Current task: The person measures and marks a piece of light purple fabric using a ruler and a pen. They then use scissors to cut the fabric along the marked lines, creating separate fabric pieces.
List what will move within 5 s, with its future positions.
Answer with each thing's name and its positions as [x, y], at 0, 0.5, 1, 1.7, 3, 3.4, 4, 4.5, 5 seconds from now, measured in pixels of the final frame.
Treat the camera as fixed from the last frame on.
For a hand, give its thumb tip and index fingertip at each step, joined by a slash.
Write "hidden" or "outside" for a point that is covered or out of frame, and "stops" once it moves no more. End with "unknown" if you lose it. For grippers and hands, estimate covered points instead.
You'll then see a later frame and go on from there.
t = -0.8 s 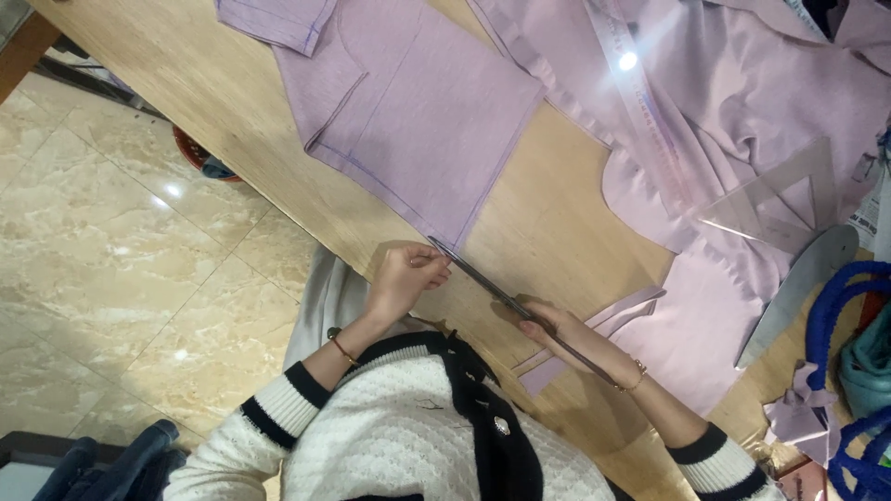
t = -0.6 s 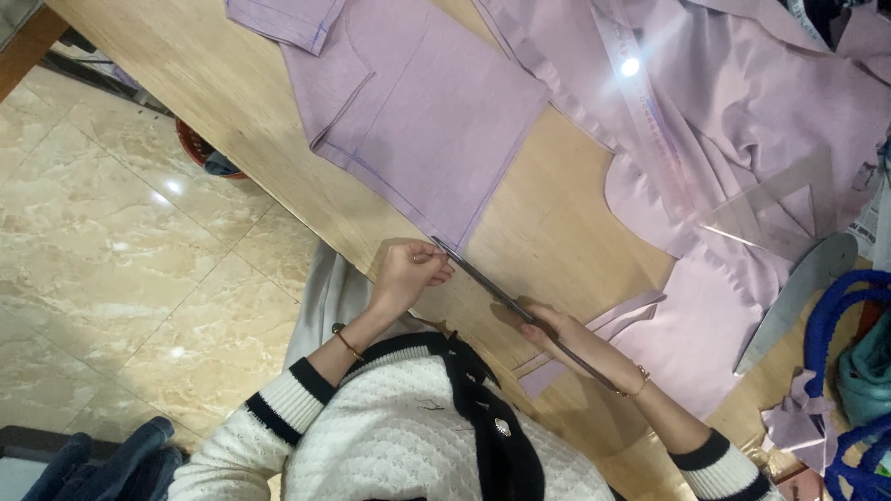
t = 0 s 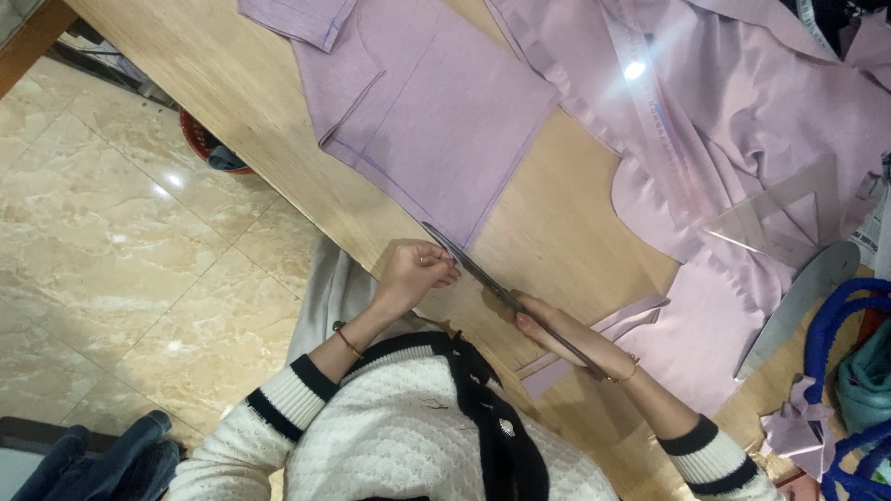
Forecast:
large tailor's scissors: [507, 298] [508, 298] [489, 283] [481, 272] [721, 418] [722, 398] stops
marked light purple fabric panel: [425, 114] [425, 114] [425, 114] [425, 114] [425, 114] [401, 90] [451, 120] [470, 137] [495, 165]
thin purple fabric sliver: [454, 262] [441, 252] [443, 254] [447, 257] hidden [586, 264] stops
left hand: [450, 269]/[455, 263] [439, 255]/[442, 249] [439, 259]/[443, 253] [440, 259]/[444, 254] [567, 287]/[581, 276] [338, 85]/[284, 25] [418, 149]/[415, 114] [418, 102]/[417, 53] [467, 115]/[491, 103]
right hand: [505, 306]/[505, 318] [497, 305]/[500, 312] [487, 288]/[489, 305] [475, 275]/[483, 297] [707, 408]/[713, 421] [707, 399]/[735, 405] [586, 276]/[625, 259] [566, 260]/[597, 249] [608, 249]/[627, 230]

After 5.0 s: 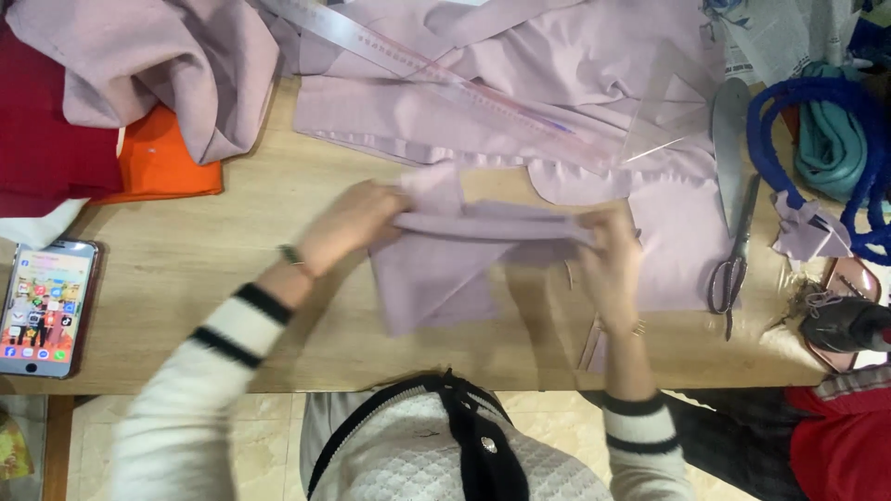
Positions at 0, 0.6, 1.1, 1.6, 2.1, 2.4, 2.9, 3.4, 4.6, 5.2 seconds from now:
large tailor's scissors: [737, 255] [737, 255] [737, 254] [743, 257] [655, 301] [596, 288] [624, 296] [710, 348] [758, 308] [696, 309]
marked light purple fabric panel: [452, 250] [331, 274] stops
long folded purple fabric offcut: [596, 341] [596, 341] [596, 341] [596, 341] [596, 341] [596, 341] [596, 341] [596, 341] [326, 406] [138, 436]
narrow purple fabric edge strip: [466, 157] [466, 157] [476, 155] [486, 202] [482, 206] [482, 207] [410, 179] [579, 273] [311, 407] [167, 397]
left hand: [406, 234]/[416, 212] [359, 338]/[359, 308] [494, 177]/[498, 150] [504, 196]/[495, 198] [502, 209]/[494, 209] [503, 208]/[492, 212] [414, 185]/[390, 170] [573, 267]/[576, 259] [264, 379]/[272, 378] [115, 418]/[150, 388]
right hand: [575, 247]/[578, 228] [554, 288]/[572, 264] [716, 301]/[738, 290] [712, 288]/[727, 288] [656, 318]/[621, 284] [597, 300]/[564, 285] [609, 307]/[573, 290] [683, 350]/[642, 323] [728, 291]/[751, 278] [691, 263]/[721, 242]

